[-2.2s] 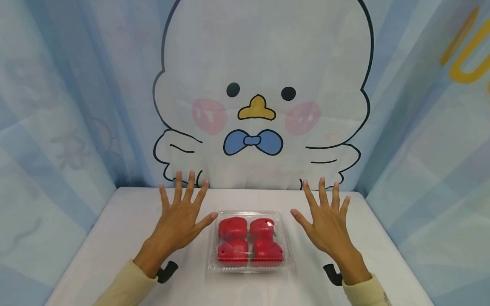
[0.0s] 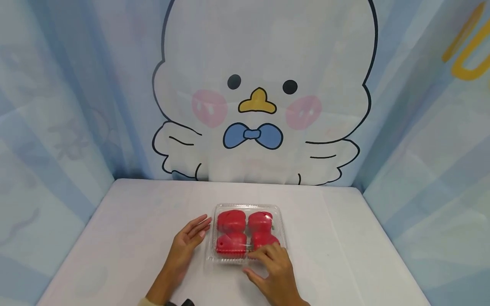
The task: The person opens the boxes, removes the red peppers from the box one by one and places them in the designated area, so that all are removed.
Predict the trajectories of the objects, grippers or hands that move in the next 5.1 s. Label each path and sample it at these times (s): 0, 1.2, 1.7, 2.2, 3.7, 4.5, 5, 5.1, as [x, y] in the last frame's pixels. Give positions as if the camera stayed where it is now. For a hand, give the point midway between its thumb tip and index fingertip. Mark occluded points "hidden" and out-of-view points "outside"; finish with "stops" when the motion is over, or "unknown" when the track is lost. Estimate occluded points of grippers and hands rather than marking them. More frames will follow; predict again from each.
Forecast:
left hand: [208, 221] [212, 226] [212, 227] [215, 229] stops
right hand: [246, 261] [247, 258] [248, 253] [249, 252] [252, 239] [255, 232] [257, 214] [258, 211]

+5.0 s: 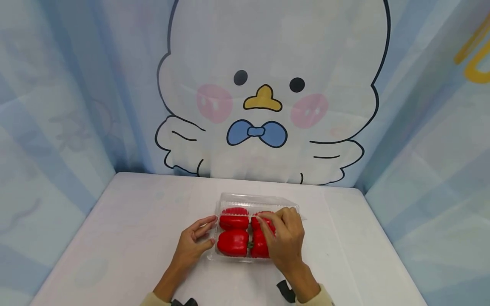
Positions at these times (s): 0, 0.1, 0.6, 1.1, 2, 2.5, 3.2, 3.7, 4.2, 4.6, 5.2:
clear plastic clamshell box: [251, 227] [251, 227] [250, 225] [250, 222] [250, 217] [250, 215] [249, 215] [250, 216] [250, 220] stops
right hand: [261, 213] [262, 210] [265, 198] [277, 187] [289, 182] [290, 181] [284, 181] [282, 185] [280, 191] stops

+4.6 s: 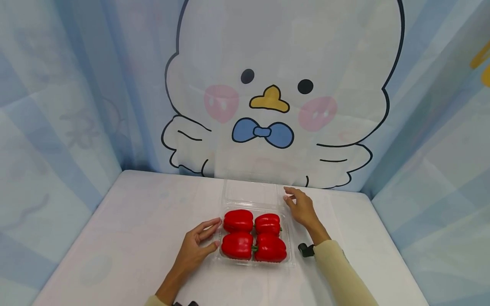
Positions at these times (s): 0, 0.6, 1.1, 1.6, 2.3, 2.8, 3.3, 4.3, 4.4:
red bell pepper: [271, 248] [271, 248] [271, 248] [271, 248] [271, 248] [269, 246] [270, 244] [291, 230] [294, 227]
right hand: [286, 193] [286, 192] [282, 210] [273, 231] [263, 242] [261, 243] [262, 241] [281, 227] [284, 225]

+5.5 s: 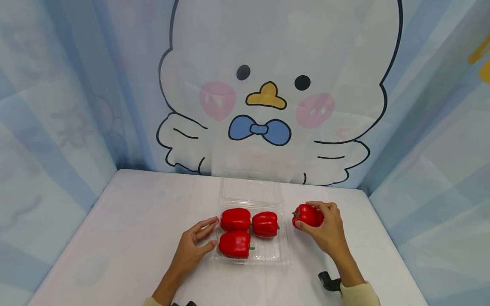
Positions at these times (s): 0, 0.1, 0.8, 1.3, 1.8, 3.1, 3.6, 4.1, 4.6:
right hand: [304, 212] [304, 212] [302, 214] [301, 212] [299, 207] [263, 224] stops

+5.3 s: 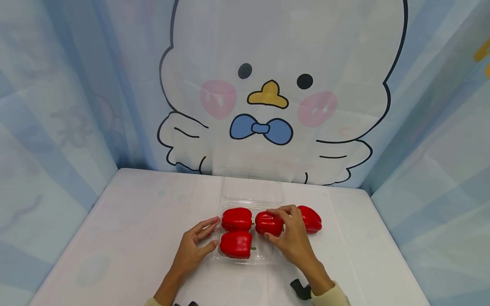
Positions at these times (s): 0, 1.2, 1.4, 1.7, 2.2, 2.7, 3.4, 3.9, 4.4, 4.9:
red bell pepper: [269, 224] [294, 218] [297, 219] [306, 223] [314, 232] [315, 240] [312, 244] stops
right hand: [268, 222] [293, 217] [297, 218] [305, 222] [314, 229] [314, 236] [313, 240] [312, 240] [312, 237] [306, 231]

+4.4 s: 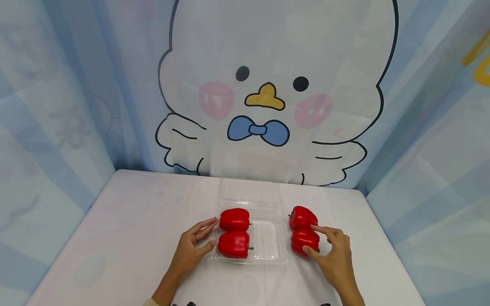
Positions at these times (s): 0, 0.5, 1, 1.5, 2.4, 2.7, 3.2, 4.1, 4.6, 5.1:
red bell pepper: [234, 244] [234, 244] [234, 244] [234, 244] [234, 244] [234, 244] [233, 244] [237, 241] [244, 239] [250, 236]
red bell pepper: [234, 219] [234, 219] [234, 219] [234, 219] [234, 219] [234, 219] [234, 219] [236, 217] [249, 222] [245, 221]
right hand: [309, 236] [303, 230] [286, 230] [264, 236] [237, 243] [234, 242] [234, 241] [239, 237] [247, 234] [253, 231]

